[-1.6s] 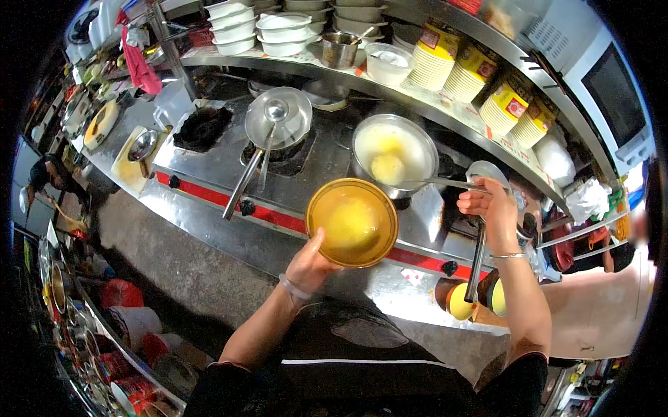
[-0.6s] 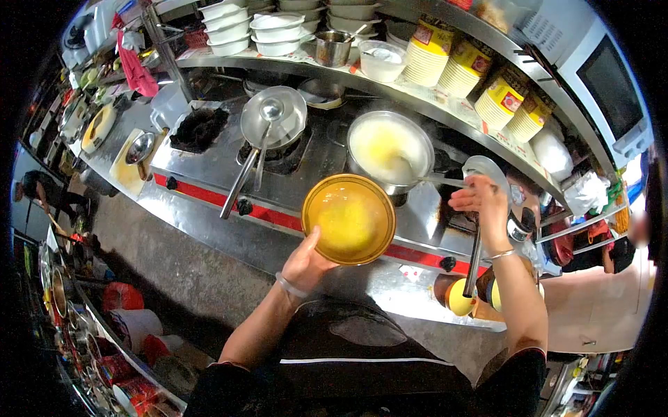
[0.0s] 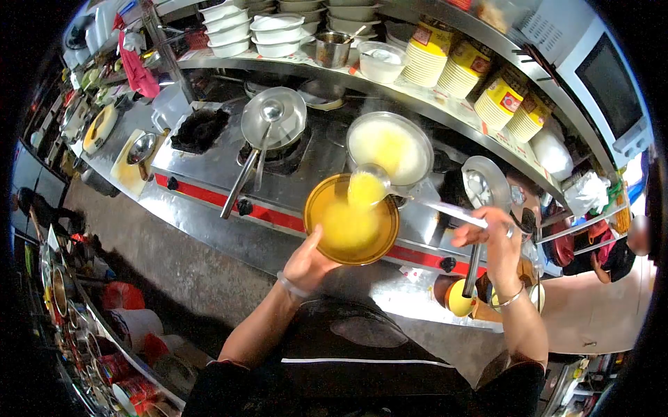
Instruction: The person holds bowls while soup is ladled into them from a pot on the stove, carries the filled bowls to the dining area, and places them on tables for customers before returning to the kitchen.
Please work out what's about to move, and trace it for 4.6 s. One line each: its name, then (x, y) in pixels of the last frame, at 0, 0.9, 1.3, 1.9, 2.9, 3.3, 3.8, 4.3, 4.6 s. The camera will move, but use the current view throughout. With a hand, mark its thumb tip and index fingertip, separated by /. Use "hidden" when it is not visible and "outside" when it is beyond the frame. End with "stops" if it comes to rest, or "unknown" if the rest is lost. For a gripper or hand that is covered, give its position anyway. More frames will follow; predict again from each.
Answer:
brown ceramic bowl: (352, 220) (337, 221) (347, 217) (347, 219) (346, 219) (346, 219) (346, 218) (345, 215) (338, 215)
long metal soup ladle: (407, 197) (402, 157) (411, 169) (435, 166) (401, 189) (429, 175) (425, 171) (393, 188) (407, 172)
left hand: (320, 225)/(341, 217) (305, 231)/(328, 225) (313, 224)/(338, 215) (315, 225)/(339, 220) unknown
right hand: (495, 214)/(476, 214) (451, 147)/(437, 152) (494, 166)/(480, 169) (461, 208)/(460, 199) (477, 234)/(466, 228) (460, 188)/(457, 188) (506, 168)/(490, 172) (459, 249)/(449, 242) (453, 191)/(443, 191)

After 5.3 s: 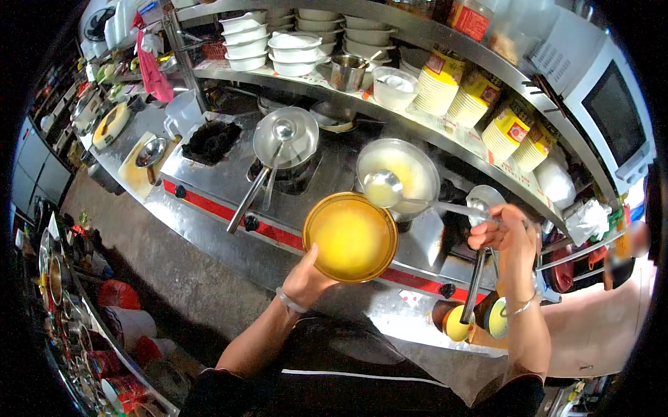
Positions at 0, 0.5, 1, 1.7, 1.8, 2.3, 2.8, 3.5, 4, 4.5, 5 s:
brown ceramic bowl: (350, 237) (324, 243) (253, 258) (237, 286) (238, 296) (225, 311) (204, 300) (254, 306) (364, 327) (395, 338) (432, 332)
long metal soup ladle: (420, 202) (412, 195) (390, 191) (406, 185) (396, 190) (392, 201) stops
white bowl with blue patterned rim: (498, 317) (498, 317) (498, 317) (498, 317) (498, 317) (498, 317) (498, 317) (498, 317) (498, 317) (501, 318) (520, 351)
left hand: (319, 243)/(341, 236) (289, 252)/(316, 242) (217, 280)/(239, 268) (202, 311)/(221, 297) (204, 321)/(222, 306) (195, 335)/(213, 319) (171, 316)/(192, 305) (202, 313)/(231, 303) (328, 346)/(346, 329) (373, 369)/(375, 344) (405, 365)/(413, 337)
right hand: (509, 208)/(491, 211) (429, 261)/(421, 243) (397, 234)/(395, 219) (413, 225)/(414, 214) (397, 238)/(398, 225) (355, 279)/(351, 287) (355, 260)/(344, 262) (378, 300)/(360, 297) (504, 340)/(491, 330) (502, 331)/(492, 322) (522, 366)/(514, 355)

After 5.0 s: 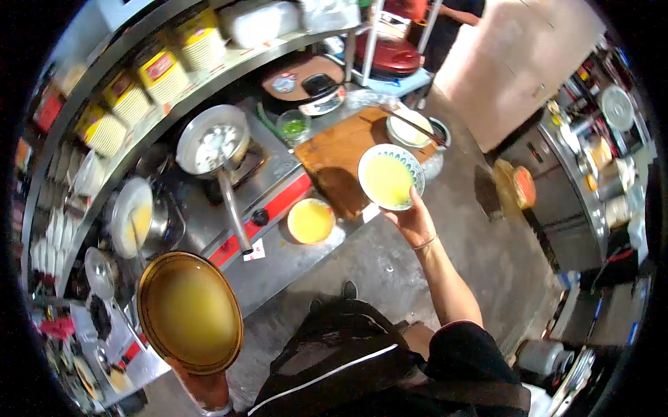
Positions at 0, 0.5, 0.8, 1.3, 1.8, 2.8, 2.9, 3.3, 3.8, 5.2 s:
brown ceramic bowl: (190, 312) (435, 190) (490, 126) (486, 67) (461, 36) outside outside outside outside (128, 54)
white bowl with blue patterned rim: (391, 177) (502, 199) (540, 163) (530, 92) (483, 41) outside outside outside outside (140, 39)
left hand: (169, 364)/(174, 334) (421, 214)/(416, 186) (479, 128)/(481, 128) (479, 65)/(479, 67) (460, 37)/(457, 39) outside outside outside outside (128, 54)/(128, 55)
right hand: (414, 187)/(396, 185) (526, 207)/(505, 204) (558, 169)/(542, 167) (544, 94)/(533, 97) (494, 39)/(485, 44) outside outside outside outside (141, 34)/(140, 38)

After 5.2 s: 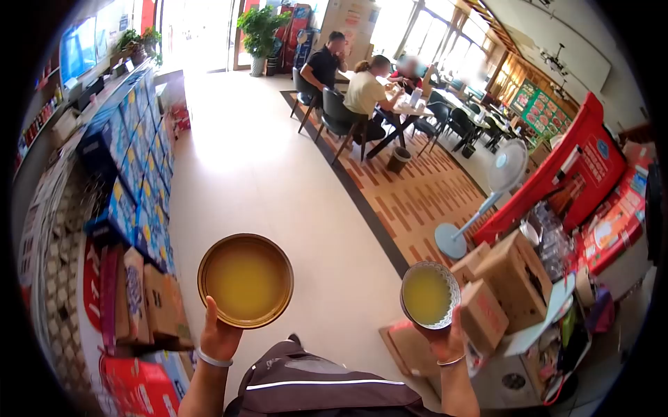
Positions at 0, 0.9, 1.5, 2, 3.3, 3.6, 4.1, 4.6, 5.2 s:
brown ceramic bowl: (245, 280) (302, 75) (323, 63) (344, 66) (361, 81) stops
white bowl with blue patterned rim: (430, 295) (353, 88) (346, 73) (346, 67) (350, 69) (351, 67) (353, 61) (362, 61) (374, 78)
left hand: (206, 297)/(229, 283) (291, 71)/(298, 75) (317, 59)/(321, 63) (340, 63)/(342, 65) (358, 77)/(360, 82) (357, 74)/(355, 77) (347, 57)/(349, 62) (356, 59)/(359, 63) (369, 78)/(370, 79)
right hand: (461, 304)/(438, 293) (362, 84)/(358, 90) (352, 70)/(350, 76) (352, 65)/(349, 69) (352, 66)/(350, 71) (354, 66)/(351, 69) (356, 61)/(353, 65) (346, 62)/(344, 65) (331, 73)/(328, 76)

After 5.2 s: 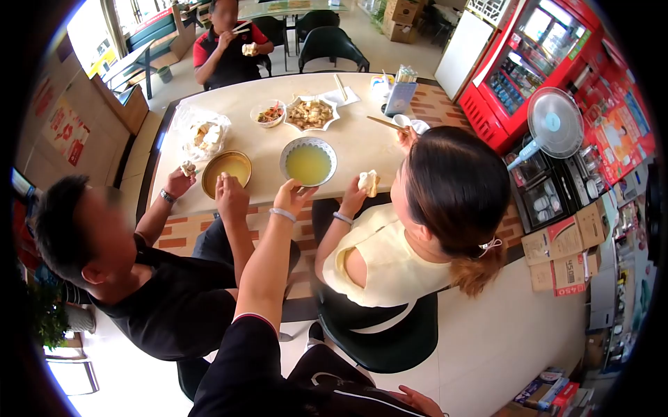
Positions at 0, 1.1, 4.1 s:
left hand: (299, 180)/(303, 176) (319, 187)/(315, 188) (602, 360)/(601, 359)
right hand: (412, 393)/(396, 390) (427, 390)/(413, 388) (588, 378)/(587, 377)

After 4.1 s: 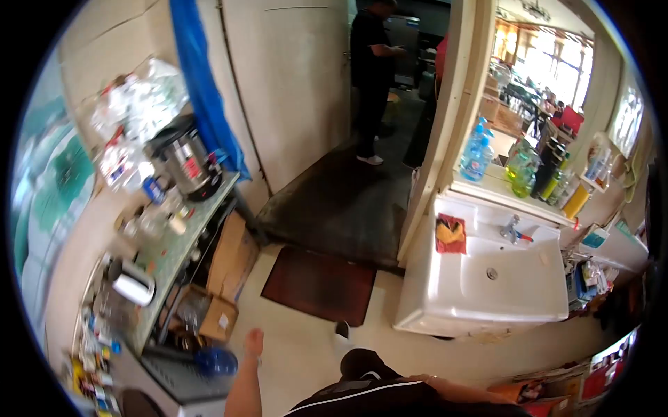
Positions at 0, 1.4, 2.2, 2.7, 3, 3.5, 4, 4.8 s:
left hand: (261, 333)/(259, 331) (409, 103)/(404, 106) (465, 104)/(464, 107) (499, 113)/(497, 115) (532, 127)/(531, 130) (574, 135)/(574, 137) (604, 157)/(603, 159) (617, 178)/(615, 179)
right hand: (399, 384)/(391, 380) (410, 82)/(411, 85) (479, 68)/(478, 70) (523, 86)/(522, 88) (551, 114)/(550, 116) (582, 137)/(582, 140) (606, 156)/(605, 158) (626, 183)/(625, 185)

